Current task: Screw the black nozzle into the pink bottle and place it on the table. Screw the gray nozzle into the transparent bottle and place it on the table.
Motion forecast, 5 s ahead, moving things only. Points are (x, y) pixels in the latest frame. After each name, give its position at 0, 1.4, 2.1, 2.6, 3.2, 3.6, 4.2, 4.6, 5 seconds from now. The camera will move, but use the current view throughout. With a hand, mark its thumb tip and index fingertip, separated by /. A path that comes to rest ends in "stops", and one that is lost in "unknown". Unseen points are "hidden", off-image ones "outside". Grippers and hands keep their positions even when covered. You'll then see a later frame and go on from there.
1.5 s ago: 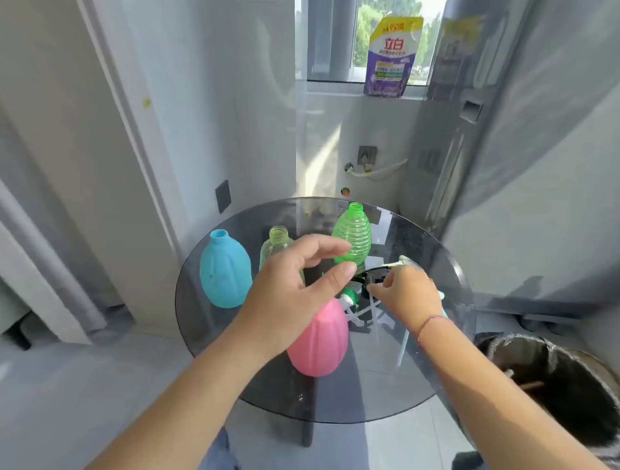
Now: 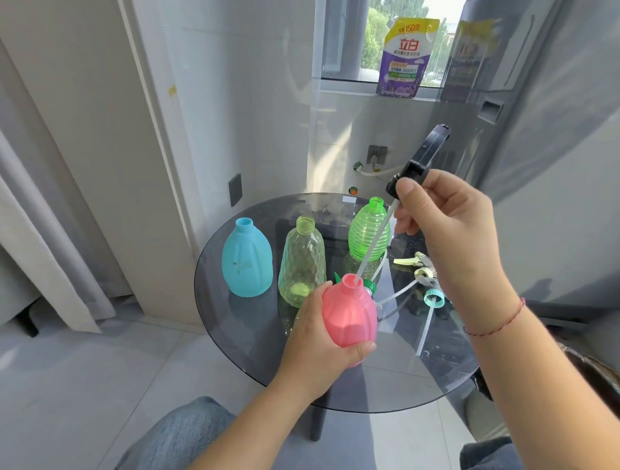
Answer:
pink bottle: (350, 315) (376, 351) (393, 337) (402, 346) (395, 326) (312, 93) (268, 209) (269, 219) (270, 220)
black spray nozzle: (418, 163) (378, 242) (437, 239) (423, 238) (420, 231) outside (268, 160) (271, 174) (271, 169)
left hand: (377, 350)/(337, 281) (391, 381)/(387, 304) (404, 365)/(391, 304) (422, 397)/(401, 300) (446, 386)/(382, 299) (323, 87)/(304, 75) (268, 215)/(266, 192) (270, 227)/(265, 200) (182, 213)/(172, 184)
right hand: (399, 182)/(397, 196) (386, 269)/(356, 269) (406, 269)/(411, 268) (404, 261)/(388, 264) (400, 253)/(386, 264) (337, 95)/(334, 70) (281, 208)/(277, 195) (280, 216)/(279, 206) (349, 196)/(341, 194)

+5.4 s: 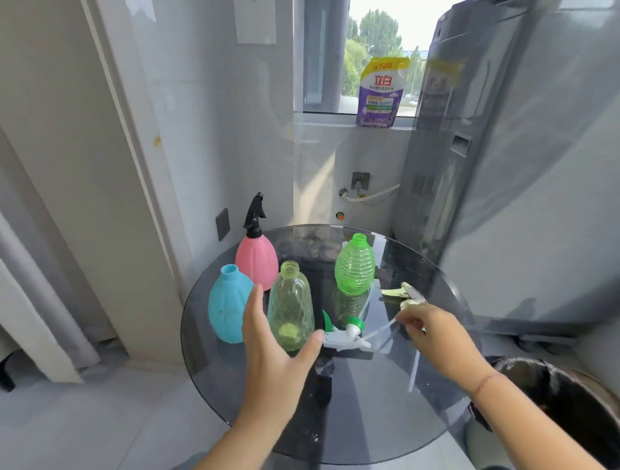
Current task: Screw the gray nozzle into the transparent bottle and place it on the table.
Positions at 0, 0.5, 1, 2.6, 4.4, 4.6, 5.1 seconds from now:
transparent bottle: (291, 307) (291, 307) (289, 304) (331, 337) (385, 385) (373, 329) (380, 325)
gray and pale green spray nozzle: (405, 295) (405, 295) (409, 298) (430, 189) (375, 233) (387, 242) (403, 237)
left hand: (319, 332)/(262, 280) (332, 318)/(272, 278) (315, 320)/(274, 294) (356, 369)/(327, 319) (391, 387)/(412, 341) (404, 369)/(367, 303) (410, 382)/(367, 322)
right hand: (411, 326)/(397, 321) (416, 316)/(442, 336) (407, 307)/(430, 309) (433, 204)/(427, 200) (396, 270)/(367, 267) (372, 273)/(390, 272) (382, 263)/(377, 261)

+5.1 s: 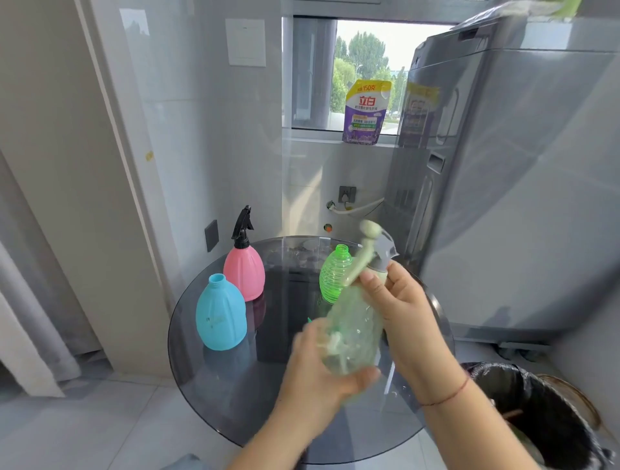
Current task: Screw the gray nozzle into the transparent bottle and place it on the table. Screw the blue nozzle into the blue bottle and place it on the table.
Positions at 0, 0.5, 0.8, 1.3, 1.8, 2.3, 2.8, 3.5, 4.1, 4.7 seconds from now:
transparent bottle: (355, 328) (350, 328) (352, 353) (341, 307) (309, 276) (285, 265) (280, 264) stops
gray and pale green spray nozzle: (376, 248) (382, 260) (378, 246) (361, 230) (336, 211) (291, 218) (281, 215) stops
blue bottle: (221, 313) (221, 313) (221, 313) (221, 313) (221, 313) (221, 313) (221, 313) (221, 313) (220, 311) (303, 334)
blue and gray spray nozzle: (413, 335) (413, 335) (413, 335) (413, 335) (413, 335) (413, 335) (413, 335) (413, 335) (413, 335) (396, 332)
left hand: (381, 380)/(345, 327) (386, 360)/(342, 319) (370, 392)/(374, 335) (378, 342)/(329, 294) (313, 296)/(282, 265) (283, 289)/(266, 267) (284, 288)/(261, 270) (290, 322)/(296, 293) (244, 319)/(186, 288) (327, 368)/(289, 311)
right hand: (357, 271)/(353, 270) (358, 280)/(358, 286) (354, 270)/(343, 270) (350, 267)/(347, 257) (295, 284)/(317, 258) (283, 270)/(289, 254) (283, 271)/(286, 251) (302, 291)/(297, 282) (410, 335)/(403, 335) (386, 325)/(404, 341)

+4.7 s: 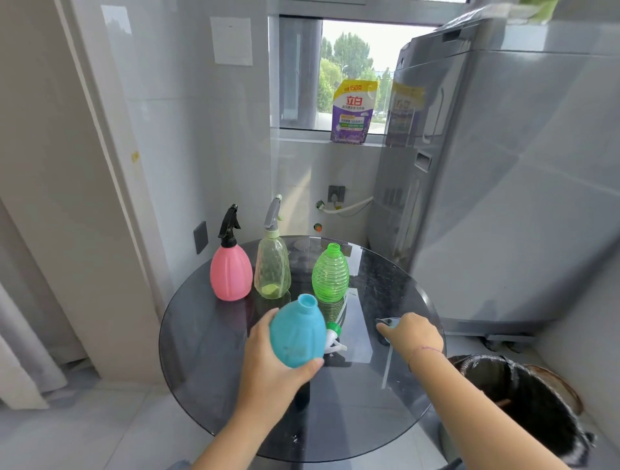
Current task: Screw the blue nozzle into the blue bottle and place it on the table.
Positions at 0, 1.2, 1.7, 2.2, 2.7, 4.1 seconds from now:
blue bottle: (298, 332) (346, 329) (358, 388) (351, 326) (349, 331) (347, 338)
blue and gray spray nozzle: (389, 328) (356, 245) (348, 277) (382, 246) (375, 253) (358, 261)
left hand: (323, 365)/(284, 310) (363, 354)/(342, 304) (348, 384)/(377, 353) (374, 348)/(347, 298) (372, 357)/(343, 305) (379, 368)/(340, 313)
right hand: (379, 321)/(397, 336) (351, 267)/(333, 268) (357, 291)/(327, 301) (359, 261)/(358, 265) (353, 265)/(351, 281) (344, 277)/(337, 283)

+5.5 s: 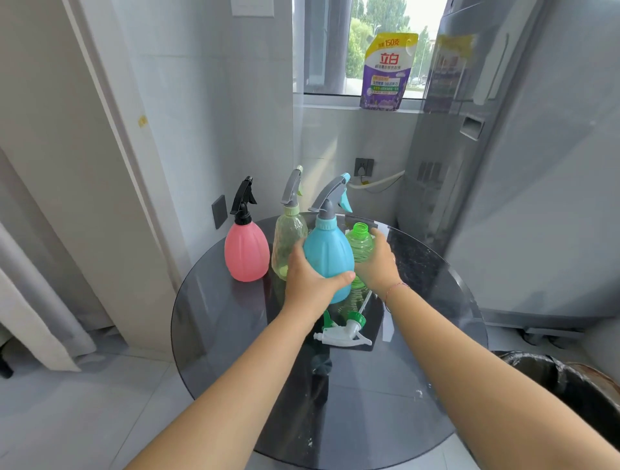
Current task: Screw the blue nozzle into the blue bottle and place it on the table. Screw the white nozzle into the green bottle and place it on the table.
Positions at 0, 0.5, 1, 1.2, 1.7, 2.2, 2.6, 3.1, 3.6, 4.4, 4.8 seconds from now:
blue bottle: (328, 262) (340, 253) stops
blue and gray spray nozzle: (332, 197) (346, 199) stops
green ribbed bottle: (359, 252) (384, 259) (386, 262) (385, 262) (392, 254) (357, 304) (308, 318) (306, 320) (324, 325) (360, 377) (369, 358)
white and green spray nozzle: (343, 332) (343, 332) (343, 332) (343, 332) (343, 332) (350, 334) (354, 335) (397, 219) (383, 162) (358, 251) (365, 252)
left hand: (354, 274)/(312, 237) (370, 263)/(323, 238) (363, 257)/(315, 238) (363, 254)/(315, 238) (366, 248)/(335, 228) (388, 355)/(346, 277) (330, 350)/(300, 300) (328, 354)/(296, 301) (344, 361)/(316, 302) (360, 391)/(401, 361) (377, 389)/(389, 341)
right hand: (339, 260)/(371, 229) (365, 265)/(391, 236) (370, 270)/(392, 240) (371, 271)/(393, 239) (375, 264)/(400, 231) (344, 331)/(357, 281) (382, 337)/(352, 312) (388, 244)/(384, 247) (372, 195)/(370, 189) (367, 283)/(330, 277) (370, 281)/(343, 281)

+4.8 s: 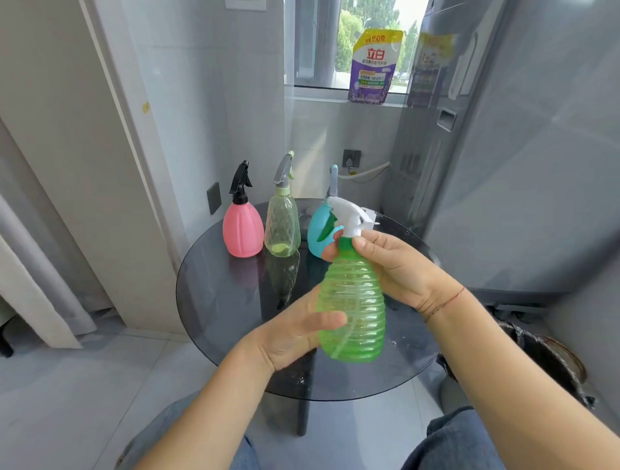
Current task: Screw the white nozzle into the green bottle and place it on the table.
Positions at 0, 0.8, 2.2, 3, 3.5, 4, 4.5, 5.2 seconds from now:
green ribbed bottle: (351, 305) (341, 275) (351, 281) (349, 286) (342, 289) (347, 302) (353, 295) (359, 290)
white and green spray nozzle: (348, 218) (359, 211) (383, 215) (380, 223) (366, 226) (358, 225) (359, 211) (364, 206)
left hand: (355, 321)/(367, 291) (365, 306)/(318, 256) (380, 309)/(340, 270) (383, 313)/(335, 271) (372, 305)/(337, 277) (359, 315)/(358, 292) (363, 302)/(371, 291) (379, 307)/(358, 279)
right hand: (351, 239)/(330, 242) (345, 233)/(356, 234) (356, 226)/(344, 231) (354, 234)/(340, 241) (352, 237)/(341, 244) (352, 240)/(340, 245) (364, 229)/(345, 237) (364, 226)/(348, 241)

